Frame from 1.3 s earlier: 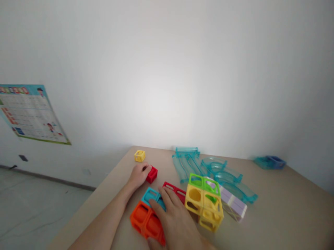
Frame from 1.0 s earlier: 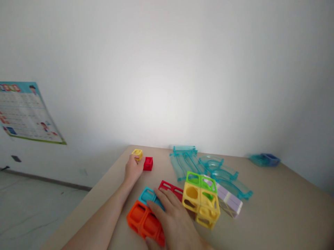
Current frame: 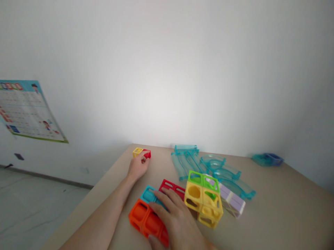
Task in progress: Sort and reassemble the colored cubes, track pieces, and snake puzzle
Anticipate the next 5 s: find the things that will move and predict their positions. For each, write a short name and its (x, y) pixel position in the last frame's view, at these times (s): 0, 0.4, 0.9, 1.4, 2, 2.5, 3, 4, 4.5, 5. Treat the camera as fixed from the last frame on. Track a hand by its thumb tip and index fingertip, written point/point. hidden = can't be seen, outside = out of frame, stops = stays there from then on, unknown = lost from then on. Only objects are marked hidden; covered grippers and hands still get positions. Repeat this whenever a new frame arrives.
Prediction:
red cube: (166, 185) (167, 186) (177, 189) (167, 200) (172, 194) (170, 193) (177, 188) (179, 187) (179, 187) (183, 186)
red cube: (179, 191) (179, 191) hidden hidden hidden hidden (188, 201) (192, 198) (192, 199) (195, 199)
blue cube: (148, 194) (148, 198) (150, 208) (151, 209) (154, 207) (153, 207) (149, 188) (142, 161) stops
blue cube: (159, 201) (159, 202) (161, 211) (166, 215) (168, 214) (167, 214) (163, 211) (171, 201) (167, 207) (169, 205)
blue cube: hidden hidden (175, 213) (179, 223) (181, 223) hidden hidden hidden hidden hidden
orange cube: (139, 214) (139, 215) (139, 225) (142, 231) (146, 231) (144, 232) (148, 229) (155, 214) (155, 217) (156, 175)
orange cube: (152, 224) (151, 225) (156, 229) (161, 236) (164, 237) (162, 238) (164, 236) (168, 227) (169, 227) (170, 221)
orange cube: (164, 236) (165, 239) (175, 234) (181, 241) (185, 241) hidden hidden hidden hidden hidden
green cube: (195, 178) (195, 178) (190, 178) (183, 178) (135, 160) stops
green cube: (211, 183) (211, 183) (210, 179) (203, 180) (205, 180) (206, 183) (206, 183) (214, 185) (213, 184) (219, 187)
green cube: (210, 196) (210, 196) (210, 196) (210, 196) (210, 196) (210, 196) (210, 196) (213, 197) (212, 196) (217, 199)
yellow cube: (194, 194) (194, 194) (187, 190) (182, 192) (184, 191) (190, 189) (190, 189) (195, 192) (195, 191) (199, 193)
yellow cube: (208, 218) (208, 218) (208, 218) (208, 218) (208, 218) (208, 218) (208, 218) (209, 222) (209, 218) (213, 223)
left hand: (149, 160)/(150, 153) (167, 186)/(169, 185) (179, 192)/(192, 178) (180, 179)/(184, 182) (131, 161)/(133, 159) (149, 170)/(150, 169) unknown
right hand: (152, 239)/(148, 205) (157, 229)/(154, 216) (185, 194)/(187, 169) (177, 192)/(182, 173) (181, 193)/(181, 183) (171, 212)/(166, 195) (157, 243)/(161, 193) (161, 230)/(161, 199) (163, 231)/(161, 200) (166, 222)/(166, 197)

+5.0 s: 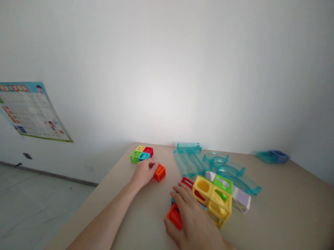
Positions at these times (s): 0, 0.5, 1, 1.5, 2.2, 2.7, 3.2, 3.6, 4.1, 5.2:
blue cube: (173, 201) (173, 201) (173, 200) (175, 196) (175, 196) (175, 196) (175, 196) (174, 196) (173, 192) (136, 156)
orange cube: (159, 172) (163, 162) (156, 154) (161, 157) (161, 157) (158, 151) (157, 148) stops
green cube: (136, 157) (136, 157) (136, 157) (136, 157) (136, 157) (137, 153) (142, 150) stops
green cube: (223, 184) (223, 184) (223, 184) (223, 184) (215, 178) (215, 177) (215, 177) (214, 177) (217, 180) (218, 180)
yellow cube: (202, 190) (203, 189) (203, 189) (203, 189) (157, 166) (154, 158) (155, 153) stops
yellow cube: (220, 201) (220, 200) (220, 200) (220, 200) (211, 190) (211, 188) (211, 187) (210, 188) (219, 193) (219, 193)
left hand: (158, 164)/(156, 168) (162, 165)/(164, 159) (160, 160)/(155, 151) (196, 197)/(203, 187) (159, 162)/(157, 164) (154, 159)/(153, 154) (176, 191)/(178, 185) (171, 209)/(177, 197) (162, 194)/(172, 193) (135, 157)/(138, 151)
right hand: (170, 218)/(170, 193) (170, 217)/(169, 193) (169, 219)/(169, 194) (176, 216)/(171, 215) (175, 201)/(190, 178) (175, 201)/(188, 178) (174, 200)/(188, 185) (174, 200)/(185, 184) (175, 201)/(184, 187) (178, 200)/(185, 187)

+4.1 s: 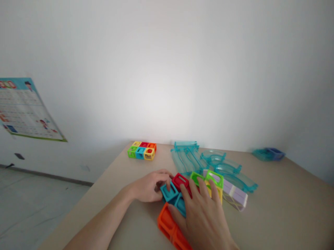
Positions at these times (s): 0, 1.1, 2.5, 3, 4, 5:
red cube: (180, 182) (182, 184) (138, 157) stops
red cube: hidden hidden (188, 188) (174, 197) (176, 196) (179, 190)
blue cube: (169, 192) (131, 155) stops
blue cube: (181, 204) (182, 204) (183, 204) (175, 221) (177, 219) (179, 214)
orange cube: (166, 220) (168, 217) (168, 217) (160, 240) (164, 230) (169, 212)
orange cube: (181, 240) (182, 239) (181, 238) (177, 241) (169, 247) (168, 240)
green cube: (214, 179) (215, 179) (215, 179) (192, 175) (190, 173) (192, 171)
green cube: (197, 178) (197, 178) (198, 178) (177, 183) (148, 160) (145, 159)
yellow cube: (216, 192) (216, 192) (216, 192) (198, 189) (199, 186) (201, 184)
left hand: (158, 193)/(168, 193) (131, 156)/(134, 150) (158, 164)/(159, 163) (169, 185)/(174, 185) (143, 161)/(146, 159) (163, 218)/(167, 205)
right hand: (171, 201)/(181, 186) (174, 200)/(181, 186) (174, 199)/(186, 190) (162, 226)/(171, 205) (170, 214)/(174, 210) (164, 221)/(173, 203)

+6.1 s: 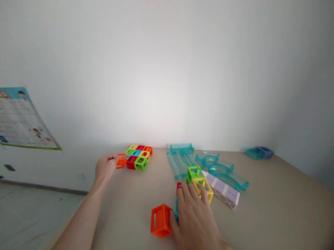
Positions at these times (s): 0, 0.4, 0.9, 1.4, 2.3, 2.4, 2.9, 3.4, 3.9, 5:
red cube: (132, 162) (132, 162) (137, 157) (139, 156) (136, 154) stops
orange cube: (121, 162) (122, 168) (134, 165) (134, 163) (134, 159) (133, 159) (132, 163) stops
orange cube: (161, 220) (161, 220) (161, 220) (161, 220) (161, 220) (161, 220) (162, 220) (113, 154) (120, 160) (152, 159)
green cube: (141, 163) (141, 163) (146, 160) (147, 158) (143, 157) stops
left hand: (120, 159)/(122, 161) (123, 166)/(122, 168) (134, 165)/(132, 167) (148, 161)/(135, 157) (136, 160)/(132, 155) (136, 160)/(134, 155) (163, 233)/(172, 213) (118, 152)/(116, 153) (121, 155)/(119, 156) (155, 163)/(155, 159)

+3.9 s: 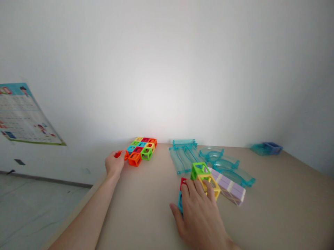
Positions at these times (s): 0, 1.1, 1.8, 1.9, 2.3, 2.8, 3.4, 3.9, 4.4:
red cube: (183, 182) (183, 182) (167, 206) (167, 206) (167, 204) (170, 205) stops
blue cube: (181, 202) (181, 202) (177, 220) (177, 219) (177, 216) (179, 217) stops
orange cube: (122, 156) (154, 155) (153, 155) (153, 155) (153, 155) (153, 155) (153, 155) (153, 155) (155, 152)
green cube: (200, 169) (200, 169) (169, 175) (168, 175) (155, 162) (162, 169) (146, 167) (142, 160) (146, 159)
green cube: (194, 176) (194, 176) (168, 188) (164, 189) (161, 172) (172, 177) (171, 176) (171, 176) (169, 178)
yellow cube: (209, 183) (209, 183) (177, 186) (176, 185) (176, 184) (182, 181) (182, 181) (182, 181) (180, 183)
left hand: (123, 151)/(121, 152) (157, 159)/(157, 154) (167, 182)/(173, 174) (168, 181)/(172, 175) (157, 161)/(158, 160) (159, 160)/(160, 171) (147, 160)/(136, 162) (137, 162)/(140, 159) (150, 161)/(153, 156)
right hand: (174, 200)/(180, 190) (176, 200)/(179, 190) (169, 217)/(161, 188) (170, 214)/(162, 186) (167, 209)/(167, 196) (169, 210)/(163, 183) (171, 211)/(164, 183) (171, 211)/(164, 183) (172, 212)/(165, 179)

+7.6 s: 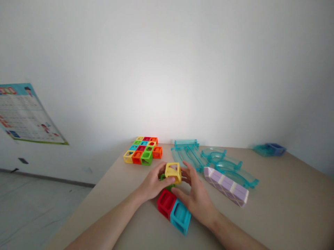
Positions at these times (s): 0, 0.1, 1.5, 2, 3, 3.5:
red cube: (166, 203) (167, 200) (164, 220) (163, 221) (165, 189) (152, 174)
blue cube: (181, 217) (179, 215) (182, 229) (182, 228) (178, 192) (175, 183)
green cube: (166, 182) (166, 182) (173, 188) (159, 175) (125, 164) (125, 164)
yellow cube: (173, 172) (170, 167) (155, 158) stops
left hand: (174, 177)/(173, 168) (171, 173)/(169, 164) (170, 185)/(171, 178) (165, 178)/(158, 175) (158, 174)/(158, 167) (156, 173)/(157, 166)
right hand: (175, 187)/(182, 162) (175, 187)/(181, 163) (180, 186)/(180, 192) (173, 225)/(170, 208) (173, 196)/(171, 183) (175, 189)/(174, 174)

